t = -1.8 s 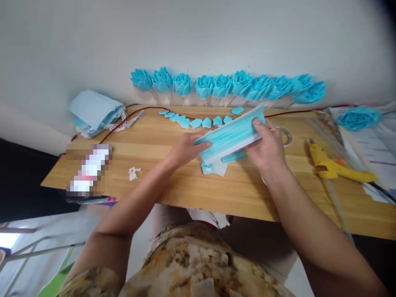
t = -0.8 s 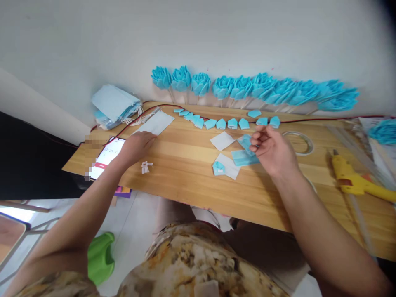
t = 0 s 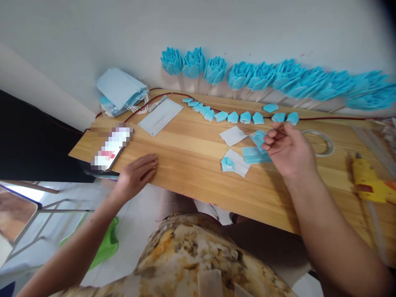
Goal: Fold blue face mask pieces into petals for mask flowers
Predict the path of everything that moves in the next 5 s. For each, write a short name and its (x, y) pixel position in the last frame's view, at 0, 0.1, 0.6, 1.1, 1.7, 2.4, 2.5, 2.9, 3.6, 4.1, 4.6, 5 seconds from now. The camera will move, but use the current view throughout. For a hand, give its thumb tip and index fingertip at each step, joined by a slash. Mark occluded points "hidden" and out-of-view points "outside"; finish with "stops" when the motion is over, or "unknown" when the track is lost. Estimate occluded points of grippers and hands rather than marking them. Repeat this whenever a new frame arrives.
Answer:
blue square mask piece: (258, 139) (258, 139) (258, 139) (258, 139) (258, 139) (266, 130) (264, 130) (253, 136) (260, 138) (259, 140) (262, 141) (263, 142)
left hand: (154, 170)/(160, 165) (152, 170)/(158, 167) (152, 174)/(159, 168) (209, 172)/(222, 170) (251, 170)/(249, 171) (255, 172)/(255, 171) (260, 167)/(259, 167) (260, 140)/(246, 147) (258, 142)/(246, 151) (254, 136)/(242, 145) (255, 138)/(242, 147) (249, 125)/(249, 130)
right hand: (281, 122)/(275, 127) (282, 122)/(276, 127) (296, 112)/(282, 124) (351, 101)/(320, 120) (281, 135)/(279, 138) (280, 135)/(282, 137) (278, 135)/(282, 136) (263, 140)/(269, 139) (269, 133)/(266, 138) (280, 127)/(273, 144) (267, 132)/(267, 141) (270, 131)/(274, 145)

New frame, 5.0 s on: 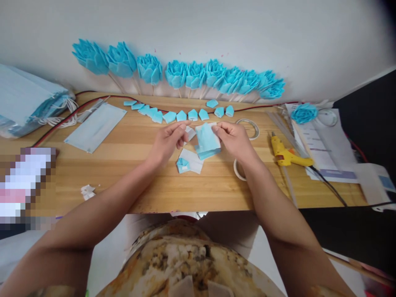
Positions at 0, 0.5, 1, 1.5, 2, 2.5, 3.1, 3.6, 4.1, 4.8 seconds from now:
folded blue petal: (183, 165) (183, 165) (183, 165) (183, 165) (183, 166) (216, 138) (200, 151) (208, 146) hidden hidden
white square mask piece: (190, 133) (190, 133) (190, 133) (190, 133) (190, 133) (190, 133) (190, 133) (190, 133) (180, 139) (203, 144)
thin wooden toothpick: hidden (186, 123) (189, 129) (192, 135) (192, 136) (192, 136) hidden hidden hidden hidden
left hand: (190, 124)/(193, 128) (182, 120)/(187, 123) (185, 127)/(191, 126) (191, 133)/(195, 140) (190, 132)/(192, 142) (191, 133)/(193, 143) (183, 122)/(188, 130) (199, 146)/(201, 151) (161, 112)/(168, 119) (167, 117)/(174, 121)
right hand: (210, 126)/(217, 138) (209, 129)/(205, 127) (183, 161)/(186, 161) (191, 155)/(192, 159) (184, 161)/(186, 164) (212, 139)/(214, 144) (206, 145)/(205, 148) (229, 120)/(223, 115) (182, 145)/(176, 138) (206, 151)/(206, 148)

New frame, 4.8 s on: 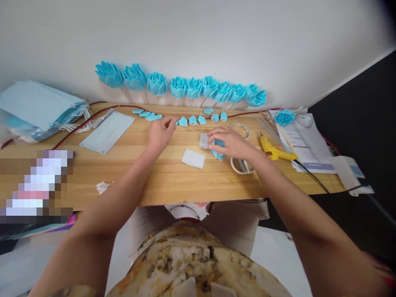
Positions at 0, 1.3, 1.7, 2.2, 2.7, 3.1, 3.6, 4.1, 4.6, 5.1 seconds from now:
white and blue rectangular mask piece: (194, 158) (192, 158) (196, 151) (201, 147) (203, 138) (196, 145) (196, 142) (194, 139) (193, 140) (194, 145)
left hand: (173, 121)/(178, 125) (188, 135)/(188, 140) (196, 132)/(197, 133) (194, 138)/(196, 124) (197, 133)/(194, 121) (193, 140)/(196, 124) (196, 133)/(195, 122) (191, 135)/(192, 119) (191, 131)/(191, 120) (198, 135)/(198, 122)
right hand: (207, 149)/(206, 147) (201, 153)/(198, 155) (205, 148)/(204, 149) (206, 143)/(202, 134) (209, 135)/(206, 126) (196, 137)/(191, 129) (200, 137)/(196, 130) (199, 138)/(194, 131) (199, 138)/(193, 132) (198, 137)/(194, 127)

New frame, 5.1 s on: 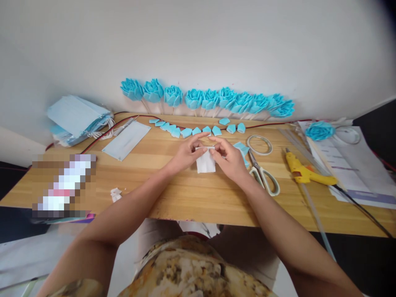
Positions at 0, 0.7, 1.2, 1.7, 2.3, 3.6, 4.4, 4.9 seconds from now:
white and blue rectangular mask piece: (205, 160) (207, 159) (205, 158) (206, 155) (204, 151) stops
left hand: (211, 149)/(212, 134) (211, 151)/(212, 139) (210, 151)/(211, 136) (211, 150)/(211, 138) (210, 145)/(208, 149) (209, 146)/(204, 147) (210, 150)/(203, 150) (208, 145)/(202, 147)
right hand: (211, 151)/(207, 139) (213, 150)/(207, 140) (215, 146)/(207, 140) (212, 149)/(209, 140) (217, 146)/(210, 137) (218, 143)/(215, 134) (213, 150)/(210, 138) (213, 148)/(211, 136)

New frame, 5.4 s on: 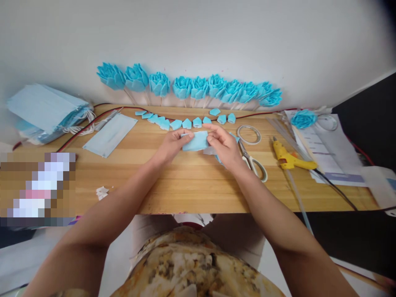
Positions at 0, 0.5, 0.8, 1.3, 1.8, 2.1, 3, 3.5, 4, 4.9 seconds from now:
white and blue rectangular mask piece: (196, 141) (195, 141) (194, 144) (194, 144) (196, 145) (197, 145) (194, 142) (197, 137) (207, 136) (197, 135)
left hand: (198, 134)/(191, 139) (198, 133)/(192, 140) (199, 133)/(195, 141) (200, 139)/(194, 142) (200, 139)/(196, 143) (202, 142)/(196, 145) (198, 137)/(192, 141) (196, 133)/(194, 134) stops
right hand: (207, 136)/(202, 126) (204, 139)/(202, 126) (203, 141)/(200, 127) (204, 138)/(200, 127) (204, 139)/(199, 129) (207, 135)/(201, 128) (207, 134)/(204, 127) (201, 140)/(202, 140) (207, 137)/(211, 139) (209, 132)/(211, 121)

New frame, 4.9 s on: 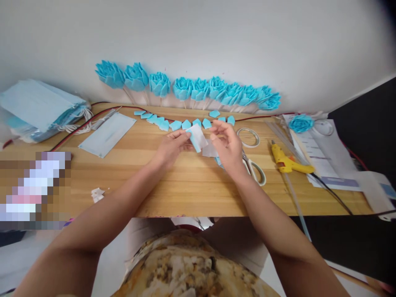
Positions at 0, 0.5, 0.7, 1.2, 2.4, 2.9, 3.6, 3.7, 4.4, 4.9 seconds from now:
white and blue rectangular mask piece: (197, 137) (199, 137) (202, 138) (198, 136) (190, 130) (202, 148) (207, 152) stops
left hand: (194, 132)/(191, 137) (195, 133)/(192, 137) (198, 133)/(196, 137) (198, 136)/(195, 142) (188, 125)/(183, 134) (204, 145)/(194, 155) (204, 148)/(202, 139) (204, 147)/(201, 145) (104, 168)/(108, 172) (101, 199)/(101, 173)
right hand: (209, 134)/(211, 123) (195, 146)/(201, 123) (197, 145)/(201, 123) (199, 144)/(200, 124) (209, 134)/(204, 140) (204, 140)/(201, 126) (201, 140)/(200, 130) (200, 141)/(199, 131) (205, 138)/(204, 129) (201, 140)/(202, 132)

